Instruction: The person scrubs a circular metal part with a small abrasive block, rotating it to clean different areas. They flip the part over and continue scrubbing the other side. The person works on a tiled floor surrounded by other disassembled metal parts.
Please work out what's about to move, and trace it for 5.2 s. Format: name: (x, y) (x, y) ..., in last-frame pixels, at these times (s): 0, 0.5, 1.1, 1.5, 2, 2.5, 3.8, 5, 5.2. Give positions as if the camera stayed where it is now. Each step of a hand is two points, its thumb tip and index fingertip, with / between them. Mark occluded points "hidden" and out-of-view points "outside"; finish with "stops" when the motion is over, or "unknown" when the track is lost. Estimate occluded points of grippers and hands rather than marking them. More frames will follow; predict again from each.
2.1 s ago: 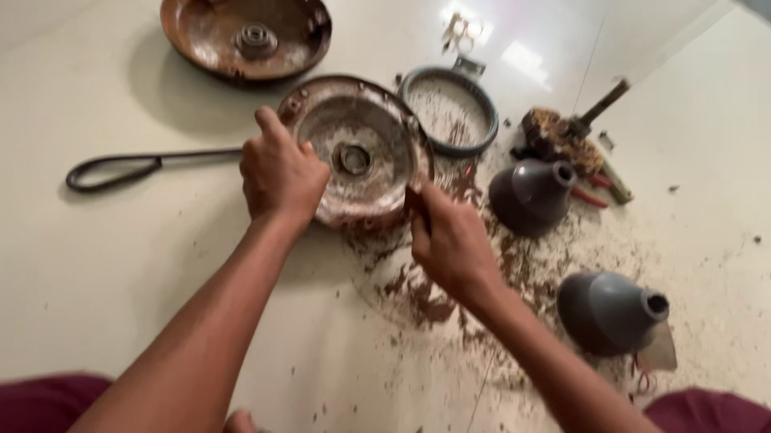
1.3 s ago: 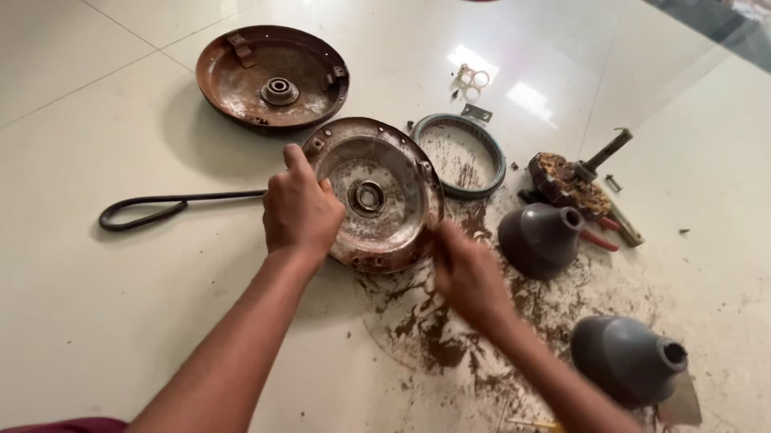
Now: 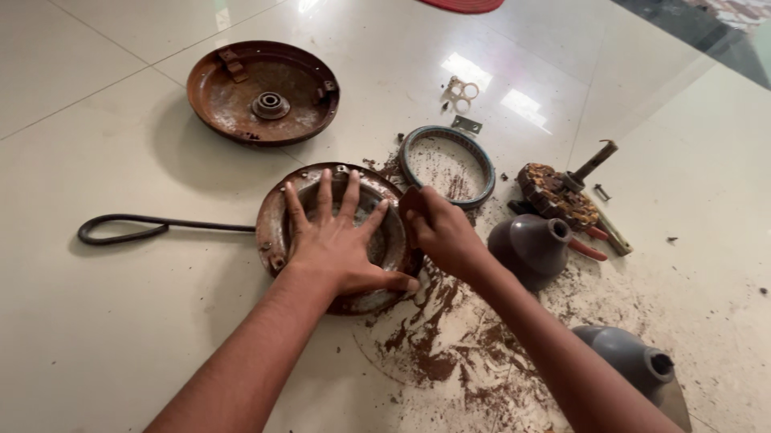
round rusty metal housing with silver interior: (337, 238) (337, 238) (338, 233) (341, 233) (347, 207) (337, 221) (336, 217) stops
small brown abrasive block: (412, 203) (411, 211) (409, 205) (410, 206) (421, 210) (413, 187) (409, 185) (423, 198) (420, 189)
left hand: (410, 287)/(380, 205) (412, 284)/(378, 204) (414, 278)/(379, 189) (414, 282)/(382, 197) (411, 273)/(394, 206) (418, 267)/(387, 212) (414, 266)/(387, 206) stops
right hand: (409, 215)/(410, 210) (411, 215)/(415, 217) (406, 209)/(410, 216) (409, 205)/(412, 206) (419, 211)/(421, 210) (412, 209)/(416, 210) (411, 198)/(411, 204) (424, 196)/(419, 208) (416, 199)/(418, 182)

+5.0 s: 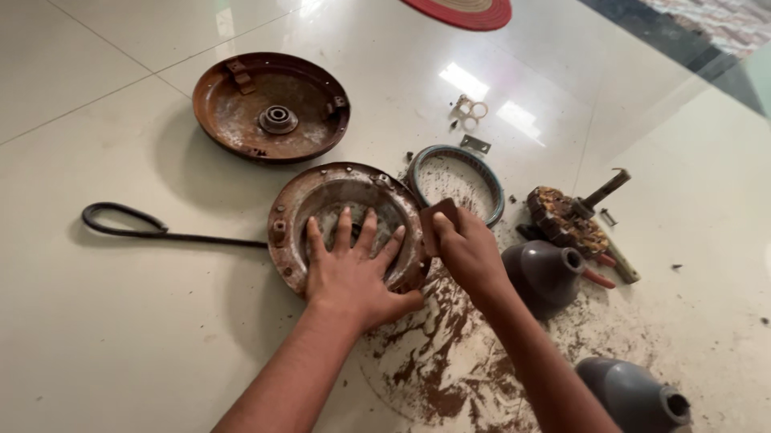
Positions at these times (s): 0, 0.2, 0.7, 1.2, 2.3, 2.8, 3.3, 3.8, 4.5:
small brown abrasive block: (436, 223) (435, 214) (405, 243) (403, 241) (398, 215) (400, 221) (401, 213) (406, 228) (401, 210)
right hand: (438, 221)/(431, 231) (430, 225)/(433, 207) (416, 253)/(412, 232) (421, 259)/(410, 222) (417, 259)/(414, 216) (425, 248)/(415, 211) (420, 241)/(413, 209) (422, 248)/(414, 213) (427, 241)/(417, 212)

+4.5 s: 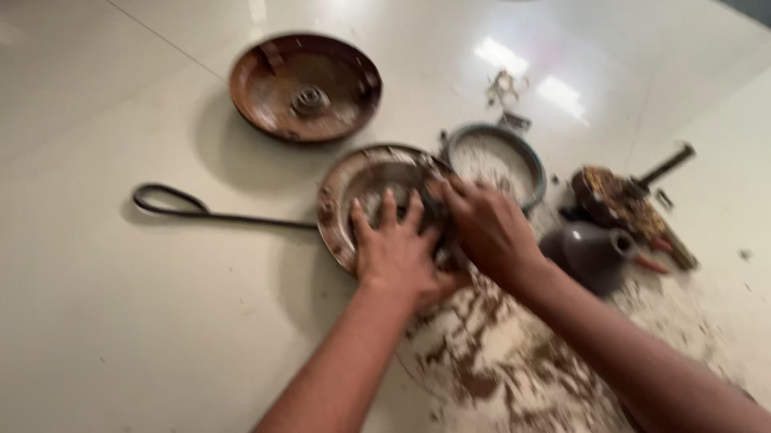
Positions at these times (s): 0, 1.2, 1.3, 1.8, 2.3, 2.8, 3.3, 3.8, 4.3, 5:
round rusty metal housing with silver interior: (393, 219) (392, 210) (393, 207) (395, 209) (395, 210) (398, 210) (397, 212) (397, 213) (409, 221) (393, 238)
small brown abrasive block: (437, 190) (442, 203) (431, 175) (444, 206) (437, 180) (447, 210) (438, 183) (440, 189) (454, 175) (442, 219)
left hand: (469, 281)/(436, 222) (471, 269)/(428, 218) (470, 271)/(431, 214) (471, 271)/(425, 222) (474, 270)/(434, 209) (477, 273)/(432, 216) (472, 271)/(435, 209) (474, 265)/(433, 220) (455, 300)/(414, 218) (477, 280)/(413, 194)
right hand: (464, 223)/(454, 192) (444, 211)/(446, 191) (446, 207)/(446, 192) (457, 215)/(448, 190) (460, 212)/(454, 175) (459, 228)/(454, 196) (460, 214)/(456, 190) (454, 224)/(442, 186) (478, 203)/(458, 176) (463, 256)/(449, 215)

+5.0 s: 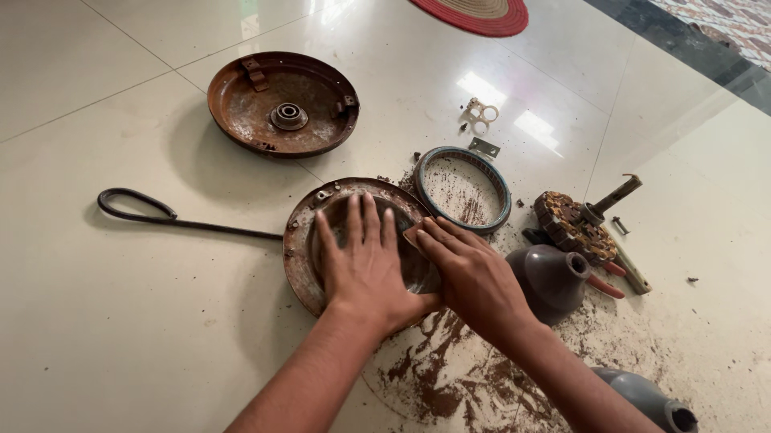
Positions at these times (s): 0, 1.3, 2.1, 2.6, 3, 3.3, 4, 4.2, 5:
small brown abrasive block: (413, 236) (405, 223) (415, 219) (410, 244) (412, 220) (412, 220) (415, 224) (411, 219) (412, 241)
left hand: (446, 298)/(385, 209) (445, 305)/(396, 235) (445, 302)/(402, 222) (442, 310)/(407, 226) (446, 307)/(406, 225) (446, 307)/(406, 225) (446, 305)/(408, 228) (448, 301)/(408, 223) (445, 306)/(407, 237)
right hand: (434, 274)/(420, 231) (426, 253)/(408, 221) (437, 240)/(426, 221) (430, 255)/(412, 228) (435, 246)/(420, 225) (434, 242)/(425, 223) (440, 245)/(417, 218) (443, 245)/(423, 217) (425, 258)/(413, 227)

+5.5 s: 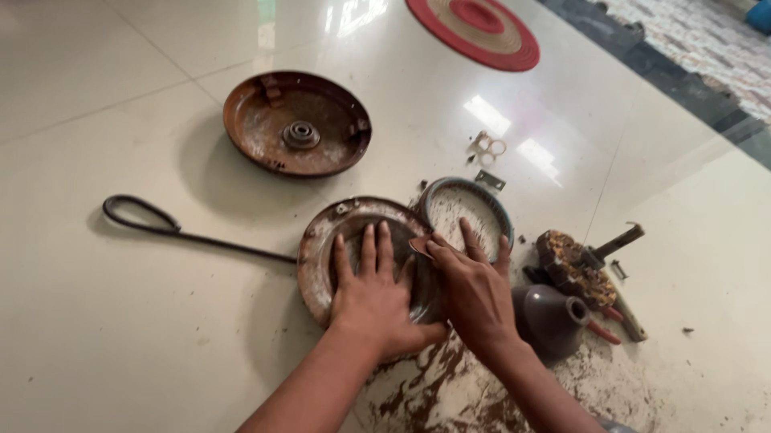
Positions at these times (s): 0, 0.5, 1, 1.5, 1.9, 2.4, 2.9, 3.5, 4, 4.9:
small brown abrasive block: (419, 245) (427, 267) (420, 248) (425, 271) (420, 249) (421, 265) (424, 255) (423, 283) (427, 258) (432, 272)
left hand: (443, 334)/(407, 253) (444, 346)/(412, 265) (449, 339)/(412, 261) (448, 339)/(426, 254) (447, 333)/(410, 264) (453, 344)/(418, 255) (450, 343)/(414, 261) stops
right hand: (439, 276)/(431, 251) (443, 278)/(432, 258) (438, 273)/(431, 250) (444, 278)/(426, 254) (444, 276)/(432, 255) (419, 297)/(423, 258) (451, 279)/(437, 257) (437, 296)/(432, 264) (445, 285)/(437, 267) (461, 302)/(442, 264)

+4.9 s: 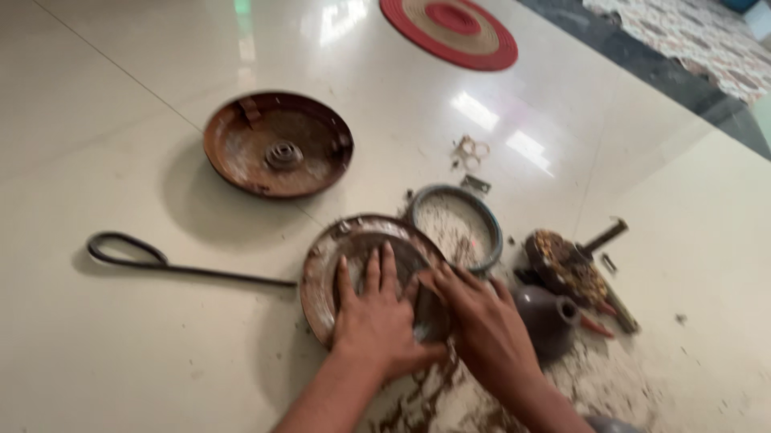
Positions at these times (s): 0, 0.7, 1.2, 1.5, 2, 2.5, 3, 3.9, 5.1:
small brown abrasive block: (426, 278) (423, 307) (456, 313) (437, 275) (457, 265) (446, 262) (436, 267) (433, 266) (432, 253)
right hand: (458, 305)/(437, 269) (453, 333)/(434, 289) (473, 339)/(461, 309) (456, 316)/(448, 275) (467, 303)/(453, 268) (462, 288)/(456, 254) (455, 287)/(441, 251) (463, 307)/(443, 261) (448, 288)/(433, 252)

